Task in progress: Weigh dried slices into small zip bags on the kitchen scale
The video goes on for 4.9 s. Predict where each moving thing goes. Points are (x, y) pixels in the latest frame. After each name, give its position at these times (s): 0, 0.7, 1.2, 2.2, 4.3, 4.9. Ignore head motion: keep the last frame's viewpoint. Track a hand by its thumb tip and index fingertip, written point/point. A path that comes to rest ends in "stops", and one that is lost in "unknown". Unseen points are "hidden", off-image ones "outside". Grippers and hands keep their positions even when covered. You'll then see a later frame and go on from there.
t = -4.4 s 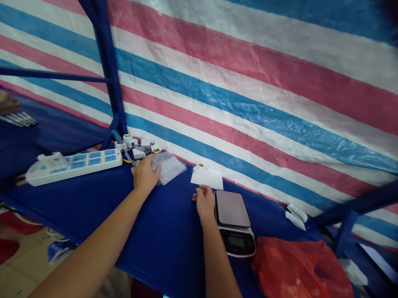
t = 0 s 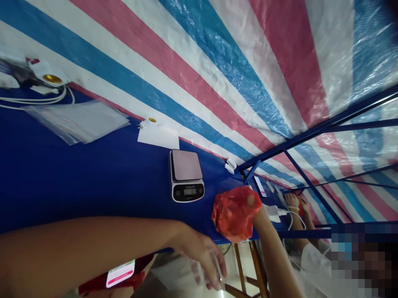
small clear zip bag: (180, 272) (181, 270) (182, 275) (183, 270) (182, 273) (187, 258)
red plastic carrier bag: hidden (254, 201) (226, 185) (228, 173) hidden hidden
left hand: outside/(223, 280) outside/(222, 278) outside/(221, 280) (220, 281)/(221, 278) (223, 266)/(224, 276) (221, 254)/(224, 245)

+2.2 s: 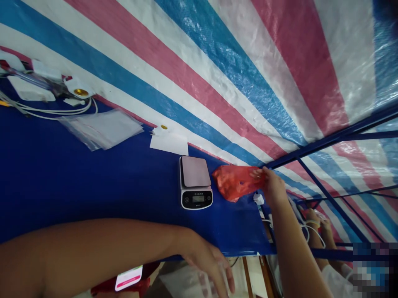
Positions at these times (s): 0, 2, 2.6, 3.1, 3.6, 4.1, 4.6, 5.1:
small clear zip bag: (190, 281) (189, 285) (195, 269) (203, 263) (208, 244) (213, 238) (212, 234) (206, 231)
red plastic carrier bag: (238, 182) hidden hidden (244, 187) stops
handful of pale dried slices: hidden hidden hidden (251, 185) (241, 203) (221, 224) (217, 222) (209, 231)
left hand: outside/(230, 295) (232, 282)/(232, 293) (231, 269)/(233, 259) (235, 250)/(236, 241) (239, 232)/(234, 216) (242, 230)/(237, 207) (243, 228)/(238, 213) (227, 187)/(236, 208)

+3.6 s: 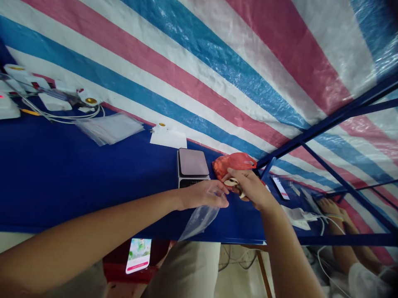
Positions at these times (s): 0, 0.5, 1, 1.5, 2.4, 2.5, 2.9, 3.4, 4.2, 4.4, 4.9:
small clear zip bag: (200, 220) (203, 214) (201, 209) (196, 207) (218, 186) (218, 183) (225, 172) (223, 170) (223, 168) (222, 167) (219, 168)
handful of pale dried slices: (234, 184) (210, 200) (206, 198) (199, 207) (210, 187) (211, 184) (218, 172) (214, 170) (215, 166) (214, 164) (210, 165)
left hand: (229, 208)/(227, 196) (229, 204)/(228, 187) (229, 201)/(228, 190) (215, 166)/(227, 188) (213, 187)/(218, 186) (213, 178)/(217, 179) (216, 175)/(216, 173) (213, 161)/(212, 164) (215, 171)/(212, 170) (215, 168)/(214, 169) (212, 173)/(214, 160)
right hand: (228, 169)/(226, 183) (218, 164)/(227, 183) (214, 169)/(213, 170) (212, 191)/(213, 198) (238, 170)/(233, 176) (238, 169)/(232, 172) (242, 160)/(238, 165) (239, 169)/(233, 169) (230, 175)/(239, 184) (228, 175)/(228, 178) (227, 173)/(225, 174)

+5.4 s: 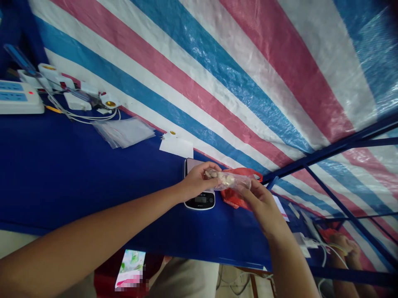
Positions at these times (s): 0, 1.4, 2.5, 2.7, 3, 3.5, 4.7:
small clear zip bag: (229, 180) (229, 184) (229, 182) (228, 182) (231, 192) stops
handful of pale dried slices: (223, 178) (226, 185) (217, 181) (215, 178) (218, 184) (220, 186) (222, 194)
left hand: (224, 182)/(220, 173) (222, 195)/(224, 184) (227, 184)/(226, 180) (225, 186)/(220, 179) (226, 194)/(226, 183) (225, 189)/(229, 184) (225, 196)/(228, 188)
right hand: (236, 185)/(232, 178) (240, 177)/(235, 179) (244, 187)/(235, 181) (253, 180)/(245, 178) (240, 186)/(239, 184) (233, 197)/(231, 184) (235, 200)/(232, 189)

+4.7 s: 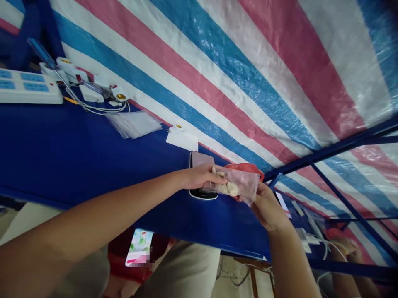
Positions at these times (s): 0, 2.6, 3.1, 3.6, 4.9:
small clear zip bag: (235, 184) (163, 178) (169, 179) (191, 153) (187, 161)
handful of pale dried slices: (226, 183) (156, 181) (163, 182) (193, 151) (192, 161)
left hand: (230, 184)/(232, 178) (164, 191)/(165, 183) (173, 191)/(172, 184) (193, 161)/(192, 159) (188, 157)/(186, 156)

